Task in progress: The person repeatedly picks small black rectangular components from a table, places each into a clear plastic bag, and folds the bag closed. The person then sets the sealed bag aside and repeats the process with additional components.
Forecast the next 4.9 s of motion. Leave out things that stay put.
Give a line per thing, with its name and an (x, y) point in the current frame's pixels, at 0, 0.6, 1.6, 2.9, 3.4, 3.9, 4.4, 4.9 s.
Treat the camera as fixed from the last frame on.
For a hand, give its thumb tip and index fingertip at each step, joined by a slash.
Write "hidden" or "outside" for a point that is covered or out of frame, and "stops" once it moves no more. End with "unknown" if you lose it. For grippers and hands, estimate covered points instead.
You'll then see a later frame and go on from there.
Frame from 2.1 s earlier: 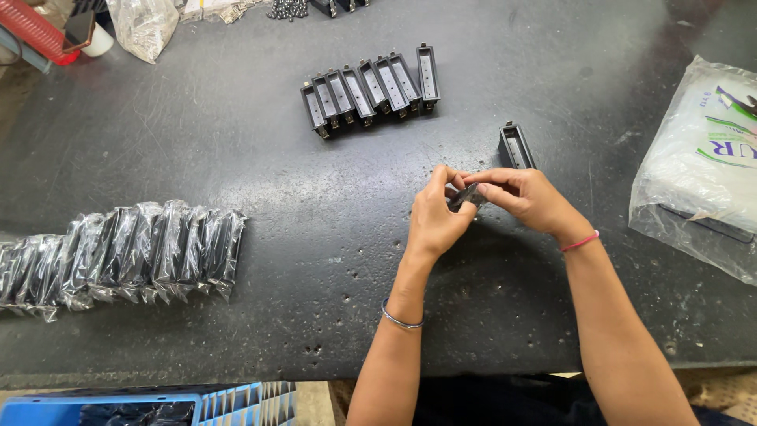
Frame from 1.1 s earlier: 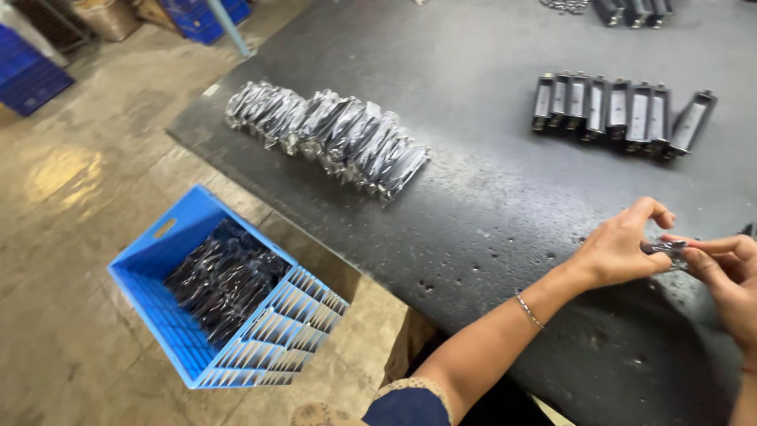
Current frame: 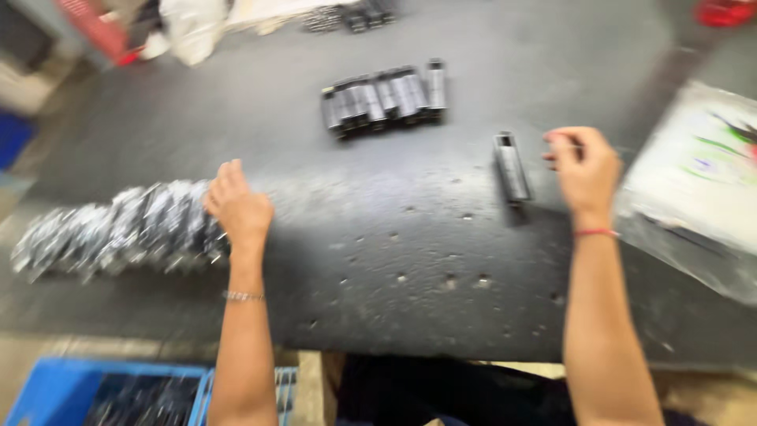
black rectangular component wrapped in clear plastic: (221, 231) (249, 228) stops
black rectangular component: (511, 170) (497, 160) (474, 175) stops
small clear plastic bag: hidden hidden hidden hidden hidden (719, 290) (689, 244) (523, 157)
left hand: (260, 188)/(244, 162) (452, 189)/(443, 164) (418, 172)/(414, 158) (651, 249)/(686, 202) (658, 237)/(686, 216) (663, 236)/(684, 195) (527, 210)/(561, 188) (541, 244)/(500, 169)
right hand: (559, 134)/(554, 135) (490, 186)/(509, 151) (720, 206)/(720, 188) (696, 210)/(699, 206) (682, 223)/(688, 213) outside (700, 167)/(702, 176) (542, 118)/(550, 129)

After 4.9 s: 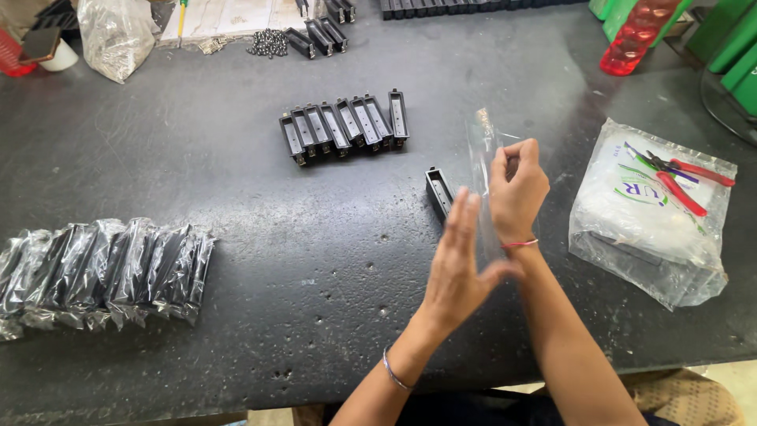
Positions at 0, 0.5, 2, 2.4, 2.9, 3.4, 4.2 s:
small clear plastic bag: (484, 183) (432, 192) (446, 266) (441, 267) (447, 268) (438, 272) (451, 278)
left hand: (512, 265)/(472, 196) (359, 173)/(363, 171) (414, 204)/(407, 192) (412, 197)/(415, 197) (421, 195)/(417, 204) (430, 205)/(427, 204) (432, 196)/(427, 212)
right hand: (500, 148)/(507, 157) (474, 179)/(476, 185) (456, 203)/(457, 200) (457, 198)/(459, 197) (456, 193)/(460, 208) (446, 211)/(446, 209) (450, 199)/(447, 215)

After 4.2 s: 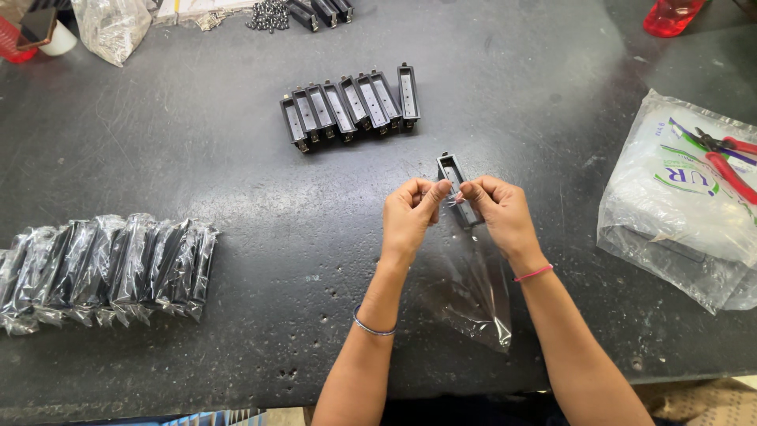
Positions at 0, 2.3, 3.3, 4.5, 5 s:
black rectangular component: (457, 191) (457, 191) (457, 191) (456, 185) (472, 201)
small clear plastic bag: (465, 270) (426, 166) (495, 196) (359, 209) (358, 207)
left hand: (444, 183)/(439, 199) (439, 218)/(436, 233) (414, 181)/(426, 180) (403, 214)/(404, 198) (409, 197)/(405, 188)
right hand: (465, 185)/(462, 202) (460, 148)/(450, 151) (442, 214)/(469, 147) (446, 213)/(449, 182) (489, 196)/(479, 194)

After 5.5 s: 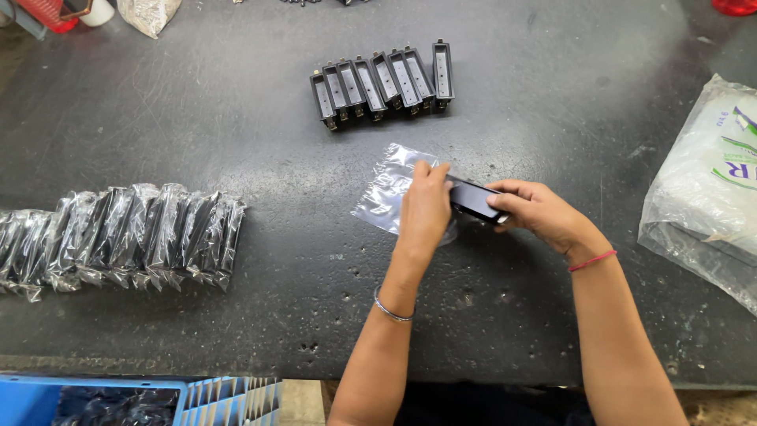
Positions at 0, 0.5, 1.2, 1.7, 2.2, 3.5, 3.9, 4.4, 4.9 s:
black rectangular component: (473, 200) (435, 184) (423, 198) (421, 202) (439, 212) (452, 231) (454, 220) (475, 197) (467, 214)
small clear plastic bag: (393, 189) (404, 190) (413, 192) (437, 198) (446, 203) (456, 236) (458, 225) (469, 197) (465, 212)
left hand: (447, 181)/(446, 165) (472, 182)/(472, 171) (483, 189)/(477, 171) (410, 184)/(428, 174) (435, 199)/(437, 199) (452, 190)/(444, 190) (447, 170)/(446, 176) (451, 192)/(414, 148) (458, 174)/(447, 175)
right hand: (490, 199)/(479, 196) (469, 207)/(459, 198) (467, 213)/(466, 217) (479, 212)/(457, 195) (510, 181)/(495, 171) (517, 175)/(505, 169) (476, 197)/(466, 187) (499, 177)/(492, 171) (488, 194)/(477, 186)

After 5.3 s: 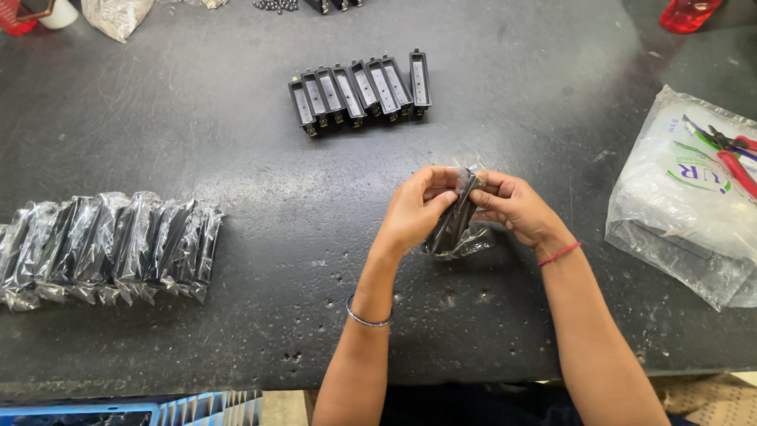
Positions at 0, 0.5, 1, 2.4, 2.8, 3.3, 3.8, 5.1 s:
black rectangular component: (453, 215) (452, 218) (454, 216) (448, 200) (447, 198) (454, 196) stops
small clear plastic bag: (455, 217) (453, 219) (456, 217) (456, 196) (455, 195) (460, 192) stops
left hand: (453, 192)/(455, 174) (460, 189)/(430, 158) (456, 186)/(456, 172) (456, 191)/(451, 177) (457, 193)/(450, 177) (458, 199)/(463, 175) (455, 196)/(469, 182) (456, 193)/(461, 176)
right hand: (474, 192)/(464, 188) (473, 198)/(460, 189) (472, 197)/(457, 186) (479, 180)/(469, 174) (472, 188)/(462, 174) (475, 179)/(473, 171) (474, 178)/(469, 177) (470, 182)/(465, 181)

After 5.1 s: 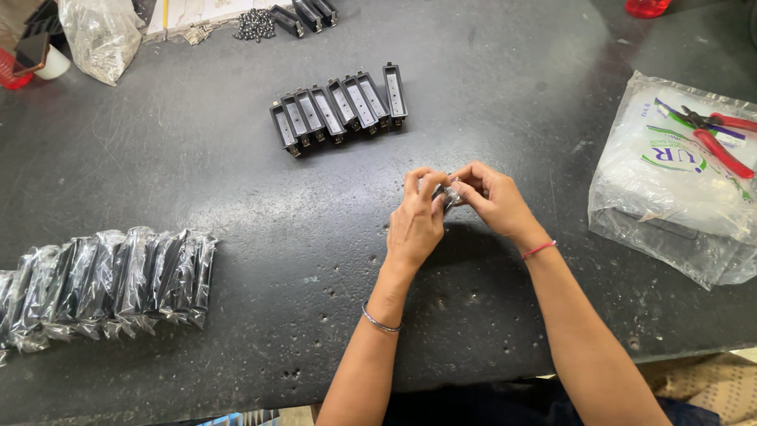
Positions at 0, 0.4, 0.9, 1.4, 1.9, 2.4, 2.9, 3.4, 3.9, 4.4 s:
black rectangular component: (445, 198) (445, 194) (445, 199) (445, 197) (441, 194) (445, 194) (449, 194) (463, 186) (460, 194) (455, 198)
small clear plastic bag: (448, 196) (449, 193) (450, 198) (448, 196) (446, 193) (448, 193) (450, 192) (464, 185) (460, 194) (457, 196)
left hand: (442, 197)/(444, 180) (438, 195)/(446, 182) (444, 197)/(449, 182) (443, 197)/(448, 181) (439, 195)/(443, 181) (446, 192)/(444, 177) (450, 193)/(443, 175) (459, 189)/(459, 172) (449, 193)/(455, 176) (443, 197)/(455, 179)
right hand: (455, 185)/(451, 184) (461, 183)/(448, 181) (463, 188)/(454, 180) (459, 188)/(451, 180) (461, 196)/(461, 182) (460, 183)/(462, 184) (466, 183)/(456, 174) (474, 174)/(472, 168) (469, 176)/(465, 174) (462, 177)/(458, 178)

